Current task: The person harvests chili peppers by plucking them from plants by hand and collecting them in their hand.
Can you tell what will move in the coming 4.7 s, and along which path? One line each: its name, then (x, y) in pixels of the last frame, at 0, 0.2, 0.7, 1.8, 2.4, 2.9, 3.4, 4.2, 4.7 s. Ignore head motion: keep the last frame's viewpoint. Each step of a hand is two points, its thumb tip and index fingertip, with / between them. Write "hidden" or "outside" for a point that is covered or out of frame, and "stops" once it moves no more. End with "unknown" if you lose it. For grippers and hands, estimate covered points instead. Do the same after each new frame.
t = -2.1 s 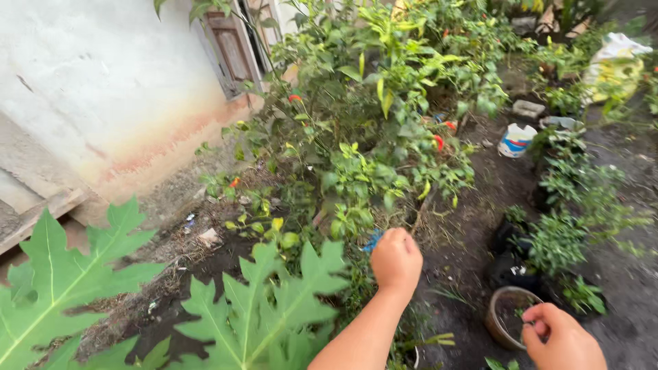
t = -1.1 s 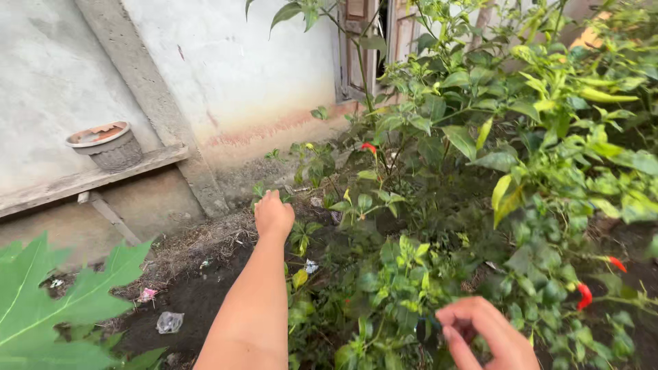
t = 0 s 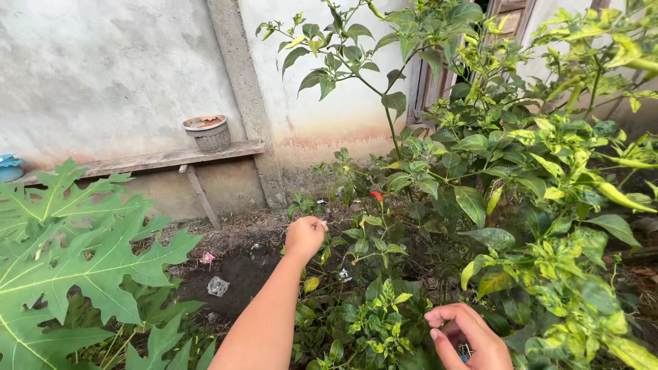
bunch of red chili peppers: hidden hidden hidden (439, 292) (540, 362) outside outside outside outside
small red chili pepper: (377, 195) (377, 195) hidden (437, 285) (545, 350) hidden hidden hidden hidden
curved red chili pepper: outside outside outside hidden (586, 361) hidden hidden hidden hidden
left hand: (321, 223)/(324, 229) (335, 205)/(328, 191) (387, 209)/(394, 209) (431, 233)/(437, 249) (528, 316)/(535, 303) (531, 335)/(540, 335) (553, 356)/(565, 362) (568, 356)/(597, 364) (566, 345)/(566, 358)
right hand: (437, 331)/(433, 315) (432, 330)/(428, 316) (428, 342)/(427, 323) (551, 367)/(554, 360) (565, 356)/(561, 348) (556, 357)/(556, 351) (564, 350)/(561, 345) outside/(589, 360) (600, 357)/(598, 347)

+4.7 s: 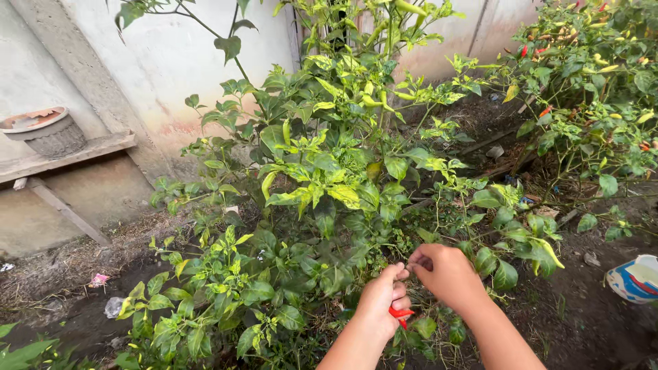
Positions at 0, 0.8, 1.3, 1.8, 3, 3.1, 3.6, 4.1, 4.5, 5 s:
bunch of red chili peppers: (399, 314) (406, 297) (387, 282) (327, 327) outside outside outside outside outside outside
left hand: (399, 265)/(401, 275) (402, 260)/(399, 261) (378, 262)/(376, 256) (330, 281)/(326, 292) outside outside outside outside outside outside
right hand: (415, 267)/(415, 260) (405, 276)/(406, 269) (384, 282)/(382, 275) (326, 274)/(321, 266) outside outside outside (182, 342)/(183, 337) (175, 338)/(177, 334) (176, 335)/(179, 332)

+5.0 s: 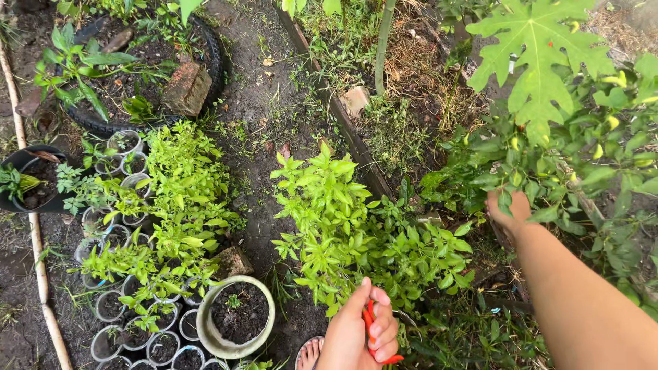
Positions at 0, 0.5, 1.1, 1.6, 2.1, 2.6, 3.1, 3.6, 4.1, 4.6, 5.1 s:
bunch of red chili peppers: (374, 331) (375, 332) (369, 325) (366, 326) (435, 333) (532, 343) outside (631, 289) (603, 284) hidden hidden
left hand: (365, 279)/(379, 299) (367, 282)/(382, 300) (365, 281)/(377, 296) (360, 283)/(377, 301) (344, 280)/(360, 295) (422, 242)/(440, 277) outside (652, 237)/outside (617, 225)/(628, 254) (501, 146)/(494, 161) (495, 151)/(485, 148)
right hand: (491, 194)/(491, 195) (484, 186)/(488, 194) (481, 186)/(492, 178) (448, 252)/(440, 247) (393, 327)/(381, 310) (446, 313)/(452, 295) outside outside outside (577, 210)/(565, 212) (538, 202)/(528, 202)

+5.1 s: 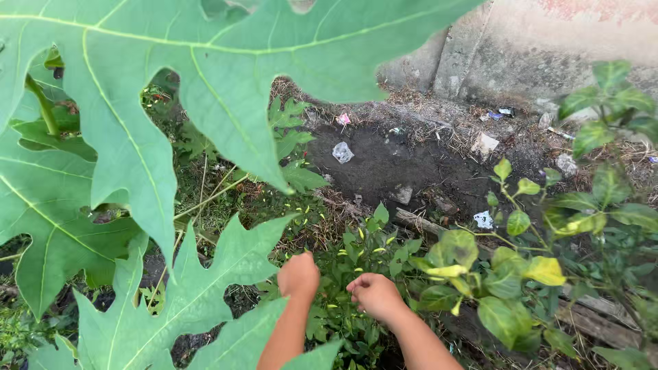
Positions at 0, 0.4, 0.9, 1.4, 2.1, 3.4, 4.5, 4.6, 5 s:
left hand: (313, 267)/(309, 265) (314, 273)/(311, 276) (306, 260)/(309, 266) (295, 254)/(301, 264) (346, 232)/(351, 251) (323, 253)/(320, 270) (346, 285)/(343, 290) (344, 279)/(343, 283) (344, 245)/(349, 256)
right hand: (355, 291)/(351, 293) (361, 292)/(356, 293) (358, 299)/(353, 299) (366, 289)/(365, 291) (413, 291)/(416, 295) (372, 314)/(380, 322) (372, 311)/(380, 315) (374, 309)/(382, 315) (378, 310)/(385, 316)

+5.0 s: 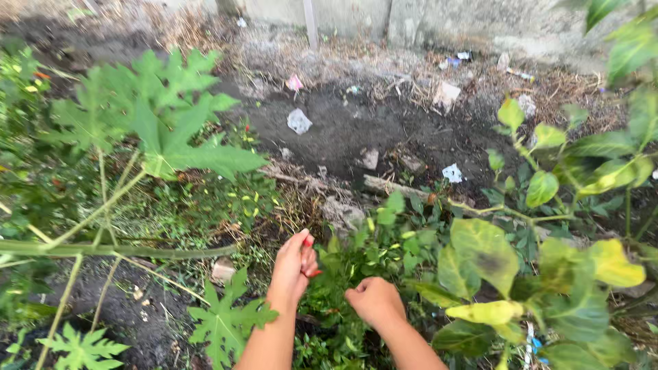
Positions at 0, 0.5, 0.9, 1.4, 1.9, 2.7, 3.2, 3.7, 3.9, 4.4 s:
bunch of red chili peppers: (311, 257) (338, 283) (392, 355) hidden hidden hidden hidden hidden hidden hidden
left hand: (306, 234)/(313, 245) (315, 238)/(327, 267) (348, 324)/(385, 340) unknown
right hand: (351, 296)/(359, 301) (385, 249)/(347, 243) (442, 295)/(404, 283) unknown

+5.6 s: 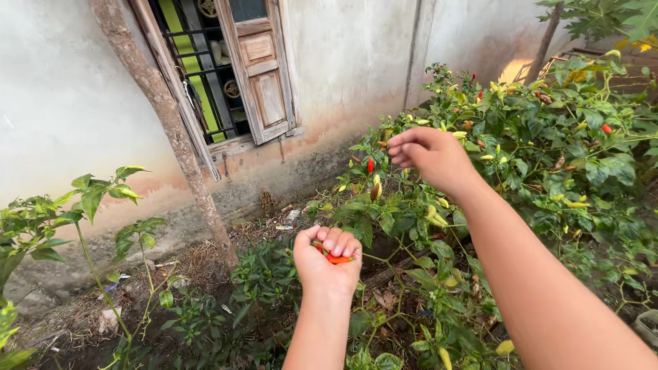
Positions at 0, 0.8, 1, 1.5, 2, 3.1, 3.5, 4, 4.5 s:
bunch of red chili peppers: (332, 254) (278, 245) (280, 235) hidden hidden hidden hidden hidden hidden
left hand: (320, 224)/(321, 240) (262, 221)/(265, 232) (263, 213)/(264, 223) (349, 172)/(347, 178) (366, 189)/(366, 191) (349, 198)/(344, 206) (361, 185)/(360, 184) (387, 172)/(383, 173) (387, 168)/(385, 171)
right hand: (405, 145)/(390, 143) (359, 190)/(361, 189) (363, 193)/(364, 191) (363, 184)/(362, 183) (377, 182)/(375, 180) (376, 176)/(377, 173) (379, 171)/(381, 171) (393, 167)/(392, 168) (394, 165)/(393, 165)

